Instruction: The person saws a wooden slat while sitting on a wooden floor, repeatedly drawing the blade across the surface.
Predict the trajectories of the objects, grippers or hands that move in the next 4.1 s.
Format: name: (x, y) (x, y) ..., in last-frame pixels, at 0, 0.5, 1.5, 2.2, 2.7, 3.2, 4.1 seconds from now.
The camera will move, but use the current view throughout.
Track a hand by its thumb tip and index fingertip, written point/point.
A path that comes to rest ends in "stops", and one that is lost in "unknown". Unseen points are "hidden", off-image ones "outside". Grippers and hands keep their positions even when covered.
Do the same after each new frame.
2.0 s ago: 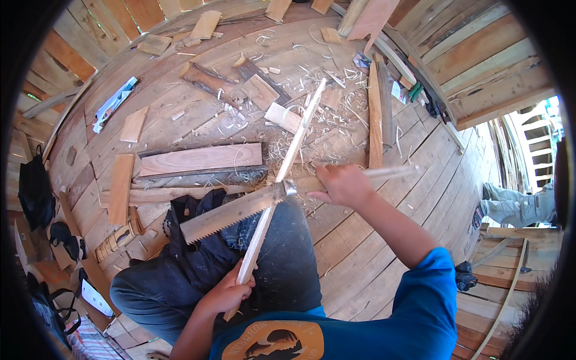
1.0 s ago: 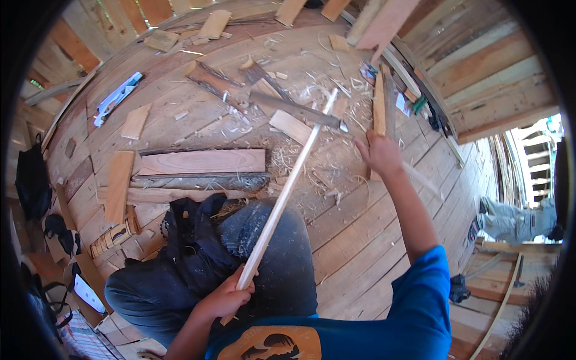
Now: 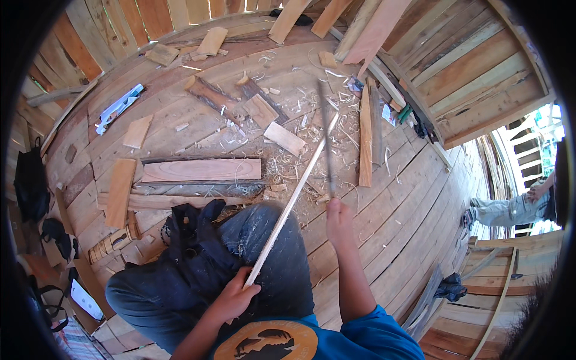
long pale wooden slat: (291, 205) (289, 215) (287, 218) (282, 218) (276, 219) (271, 224) (279, 228)
hand saw with wooden handle: (332, 189) (291, 223) (325, 184) (309, 190) (292, 214) (295, 209) (276, 269)
left hand: (258, 288)/(257, 276) (262, 287)/(251, 275) (256, 296)/(251, 283) (253, 297)/(252, 282) (250, 298)/(254, 287) (252, 294)/(257, 284) (264, 283)/(261, 280)
right hand: (335, 198)/(330, 215) (305, 231)/(323, 232) (332, 194)/(338, 202) (320, 199)/(333, 206) (296, 228)/(302, 242) (299, 219)/(301, 239) (285, 281)/(310, 280)

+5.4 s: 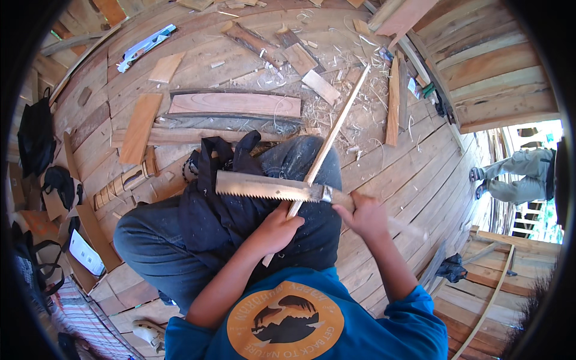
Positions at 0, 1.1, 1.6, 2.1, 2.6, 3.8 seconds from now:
long pale wooden slat: (320, 159) (318, 156) (320, 157) (319, 154) (317, 151) (307, 148)
hand saw with wooden handle: (326, 193) (322, 179) (352, 159) (347, 156) (325, 163) (309, 176)
right hand: (331, 208)/(355, 207) (331, 194)/(354, 191) (354, 170)/(375, 170) (348, 167)/(369, 168) (332, 181)/(354, 179) (327, 172)/(344, 168)

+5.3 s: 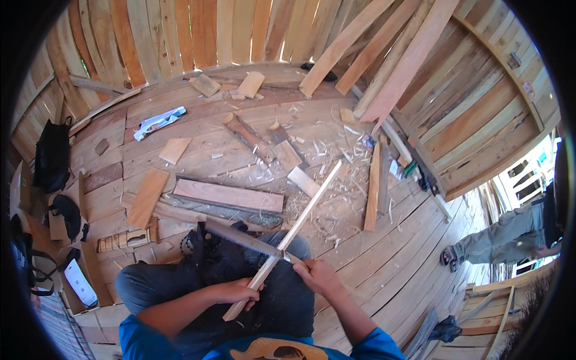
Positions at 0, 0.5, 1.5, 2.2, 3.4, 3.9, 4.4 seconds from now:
hand saw with wooden handle: (285, 256) (349, 208) (298, 259) (348, 211) (289, 278) (349, 242) (314, 252)
left hand: (260, 299)/(262, 292) (256, 307)/(260, 296) (265, 300)/(254, 290) stops
right hand: (296, 264)/(306, 268) (349, 226)/(358, 237) (308, 260)/(324, 257) (346, 225)/(353, 236) (294, 287)/(310, 287) (346, 252)/(360, 259) (315, 259)/(334, 262)

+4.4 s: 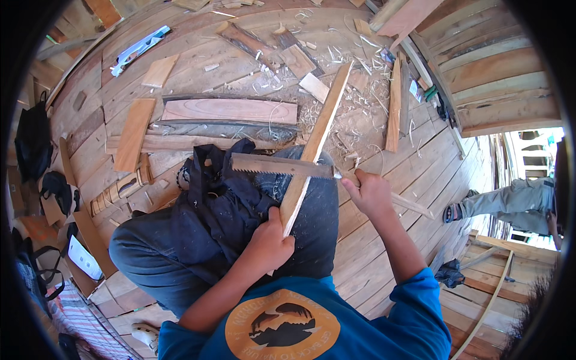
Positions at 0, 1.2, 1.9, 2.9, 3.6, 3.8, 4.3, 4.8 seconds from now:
hand saw with wooden handle: (337, 174) (328, 168) (338, 154) (313, 172) (343, 134) (316, 164) (323, 160) (315, 157)
left hand: (286, 236)/(278, 218) (285, 238)/(280, 221) (284, 238)/(280, 219) (283, 242)/(280, 221) (283, 242)/(281, 220) (280, 245)/(282, 224) (274, 244)/(291, 223) (277, 205)/(292, 217)
right hand: (340, 182)/(360, 187) (331, 180)/(351, 179) (340, 165)/(359, 165) (324, 171)/(341, 163) (346, 144)/(363, 143) (318, 174)/(334, 167) (318, 168)/(326, 174) (312, 166)/(322, 169)

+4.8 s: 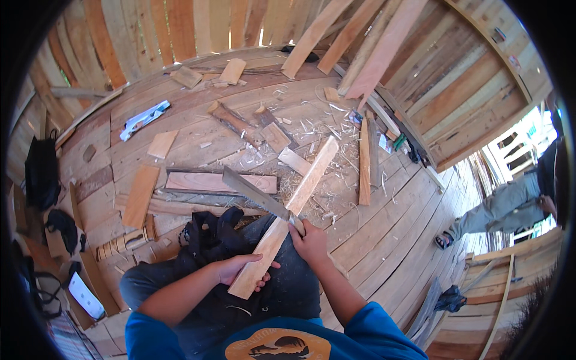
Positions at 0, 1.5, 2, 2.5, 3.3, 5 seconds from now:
hand saw with wooden handle: (292, 219) (329, 208) (302, 220) (291, 227) (293, 220) (290, 232)
left hand: (264, 258)/(278, 269) (275, 272)/(277, 269) (271, 272)/(273, 270) (270, 273)/(271, 273) (269, 266)/(268, 258) (267, 264)/(265, 251)
right hand: (291, 226)/(300, 228) (331, 214)/(341, 227) (312, 219)/(329, 224) (297, 234)/(315, 236) (295, 230)/(316, 229) (302, 225)/(322, 224)

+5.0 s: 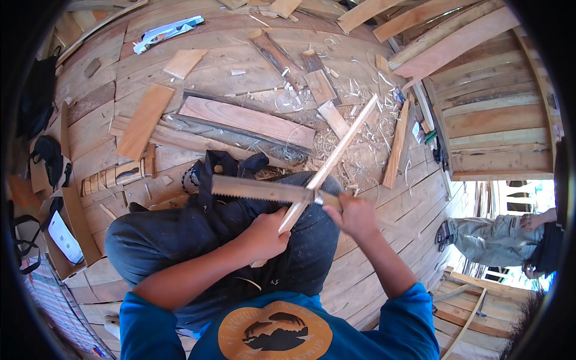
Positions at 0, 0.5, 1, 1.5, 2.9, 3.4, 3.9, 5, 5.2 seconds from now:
hand saw with wooden handle: (318, 197) (358, 166) (349, 163) (328, 189) (354, 180) (329, 177) (354, 169) (354, 160) (325, 172)
left hand: (289, 231)/(288, 213) (289, 230)/(290, 214) (287, 232)/(288, 215) (286, 231)/(289, 215) (276, 238)/(277, 223) (271, 241)/(270, 225) (273, 241)/(272, 227) (271, 237)/(272, 221) (268, 237)/(269, 222)
right hand: (335, 194)/(352, 197) (354, 179)/(369, 185) (349, 176)/(367, 182) (341, 190)/(358, 192) (354, 187)/(363, 201) (337, 187)/(350, 196) (352, 178)/(363, 189) (353, 169)/(362, 177) (332, 179)/(344, 185)

